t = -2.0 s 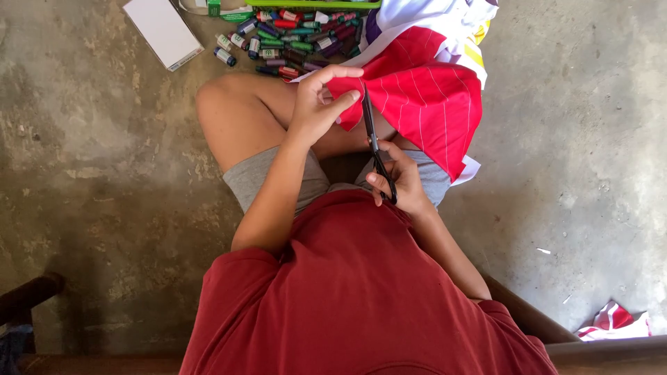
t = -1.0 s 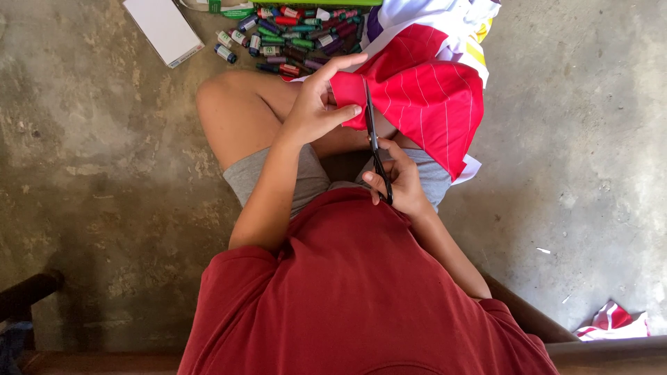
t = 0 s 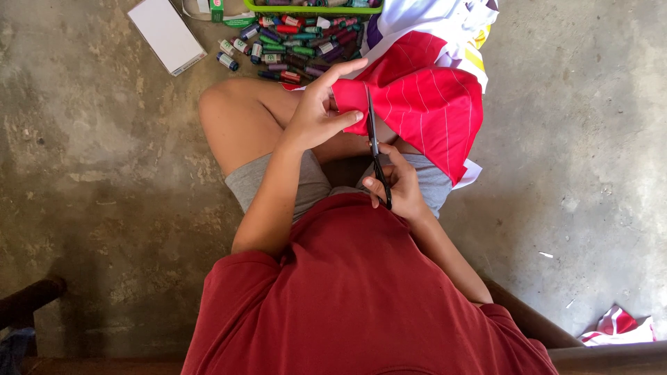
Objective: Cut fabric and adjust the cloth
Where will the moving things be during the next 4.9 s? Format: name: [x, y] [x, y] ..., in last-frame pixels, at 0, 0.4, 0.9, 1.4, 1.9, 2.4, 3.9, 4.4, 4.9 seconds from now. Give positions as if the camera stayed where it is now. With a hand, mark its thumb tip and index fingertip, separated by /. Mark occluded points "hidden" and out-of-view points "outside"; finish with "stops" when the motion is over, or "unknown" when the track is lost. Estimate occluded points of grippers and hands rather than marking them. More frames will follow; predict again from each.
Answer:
left hand: [363, 113]/[367, 63] [363, 113]/[367, 63] [361, 117]/[368, 67] [357, 117]/[367, 64] [345, 110]/[360, 66] [349, 93]/[343, 51] [363, 118]/[350, 53] stops
right hand: [364, 180]/[370, 144] [362, 179]/[371, 146] [364, 180]/[370, 147] [363, 182]/[367, 148] [363, 181]/[361, 154] [363, 178]/[362, 151] [365, 179]/[363, 148] stops

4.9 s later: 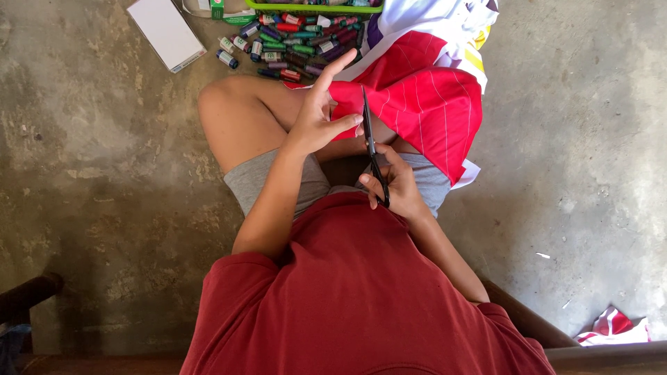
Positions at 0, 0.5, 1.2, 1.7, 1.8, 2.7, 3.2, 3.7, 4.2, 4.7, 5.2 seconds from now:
black scissors: [371, 148] [373, 147] [373, 153] [372, 148] [373, 148] [370, 148] [369, 148] [459, 115] [483, 99] [613, 109] [462, 137]
red fabric with white pinstripes: [417, 102] [416, 101] [415, 102] [417, 101] [418, 101] [418, 101] [417, 100] [410, 100] [403, 99] [440, 92] [424, 112]
left hand: [366, 117]/[355, 53] [356, 103]/[362, 76] [352, 102]/[353, 63] [358, 112]/[362, 67] [360, 114]/[365, 70] [359, 117]/[365, 75] [357, 115]/[362, 72] [347, 98]/[352, 70] [338, 115]/[346, 113] [357, 81]/[373, 68] [372, 85]/[381, 66]
right hand: [360, 176]/[365, 145] [364, 179]/[370, 145] [368, 182]/[366, 152] [367, 180]/[363, 150] [367, 180]/[364, 149] [358, 179]/[363, 146] [359, 180]/[363, 148] [427, 137]/[468, 112] [471, 119]/[481, 98] [569, 142]/[601, 102] [451, 173]/[460, 136]

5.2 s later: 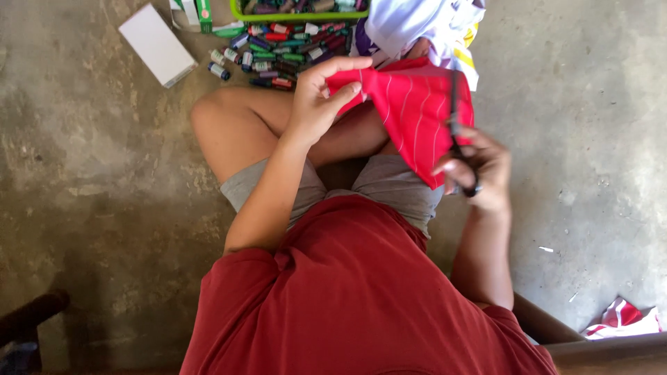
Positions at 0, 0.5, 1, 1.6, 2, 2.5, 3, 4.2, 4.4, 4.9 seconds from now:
black scissors: [454, 130] [395, 151] [387, 152] [383, 148] [381, 147] [380, 147] [379, 148] [374, 152] [373, 150] [375, 146]
red fabric with white pinstripes: [414, 106] [413, 106] [414, 107] [413, 108] [413, 108] [412, 108] [412, 109] [409, 111] [408, 111] [401, 113]
left hand: [361, 83]/[369, 63] [355, 77]/[363, 47] [356, 87]/[362, 45] [365, 97]/[353, 40] [364, 97]/[353, 38] [363, 97]/[352, 40] [362, 95]/[351, 39] [336, 86]/[344, 52] [329, 115]/[341, 88] [337, 148]/[351, 137]
right hand: [445, 166]/[452, 129] [397, 189]/[388, 149] [392, 181]/[380, 151] [376, 183]/[377, 146] [371, 182]/[375, 145] [369, 181]/[377, 144] [369, 184]/[376, 146] [367, 185]/[371, 150] [366, 182]/[374, 149] [368, 177]/[373, 147]

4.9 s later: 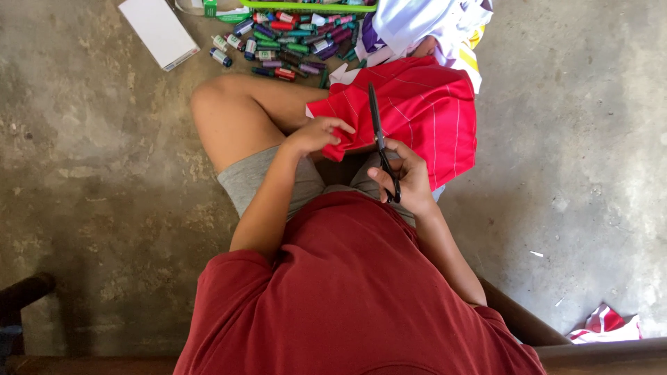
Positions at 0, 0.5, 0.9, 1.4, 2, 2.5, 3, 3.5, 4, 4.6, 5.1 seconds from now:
black scissors: [380, 142] [377, 142] [380, 140] [379, 142] [388, 152] [385, 157] [384, 160] [381, 154] stops
left hand: [340, 142]/[354, 132] [356, 151]/[358, 127] [356, 144]/[350, 127] [337, 104]/[338, 89] [360, 81]/[350, 36] [355, 80]/[345, 26] [363, 97]/[343, 18] [370, 105]/[345, 20] stops
right hand: [371, 173]/[377, 142] [369, 174]/[375, 143] [372, 170]/[378, 141] [370, 174]/[378, 143] [378, 187]/[381, 148] [383, 196]/[379, 158] [389, 198]/[377, 163] [380, 193]/[373, 151] [369, 193]/[378, 148] stops

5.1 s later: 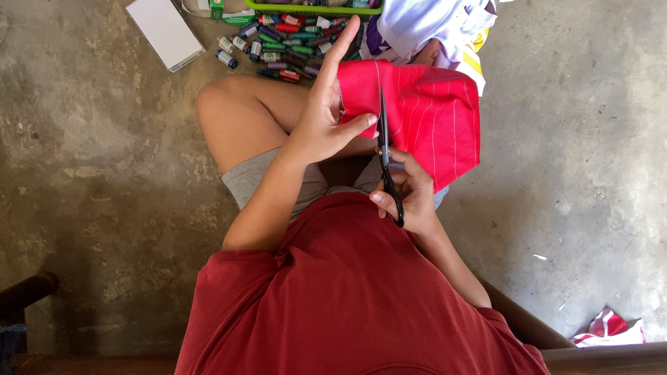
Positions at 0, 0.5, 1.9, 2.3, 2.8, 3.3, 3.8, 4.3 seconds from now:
left hand: [375, 110]/[354, 26] [375, 111]/[351, 28] [379, 123]/[357, 43] [379, 124]/[358, 42] [376, 131]/[359, 46] [381, 137]/[363, 48] [381, 137]/[360, 51] [380, 140]/[360, 53]

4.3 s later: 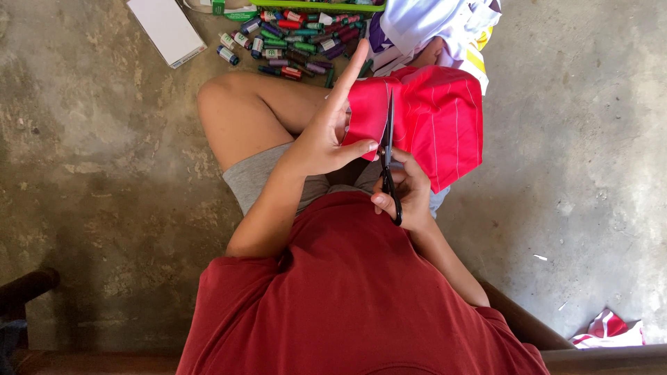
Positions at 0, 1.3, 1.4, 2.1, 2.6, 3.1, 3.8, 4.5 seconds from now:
black scissors: [387, 156] [363, 148] [356, 153] [410, 136] [403, 154] [401, 159] [399, 156] [398, 153]
red fabric with white pinstripes: [422, 119] [418, 119] [415, 118] [431, 114] [427, 102] [432, 115] stops
left hand: [384, 137]/[365, 49] [349, 81]/[356, 69] [321, 75]/[326, 65] [364, 52]/[379, 40] [389, 70]/[387, 19] [392, 90]/[402, 35] [396, 113]/[373, 15] [393, 114]/[367, 16]
right hand: [374, 197]/[384, 151] [359, 181]/[358, 152] [364, 177]/[354, 158] [398, 195]/[396, 129] [411, 219]/[398, 147] [402, 217]/[400, 151] [391, 208]/[402, 148] [387, 205]/[402, 147]

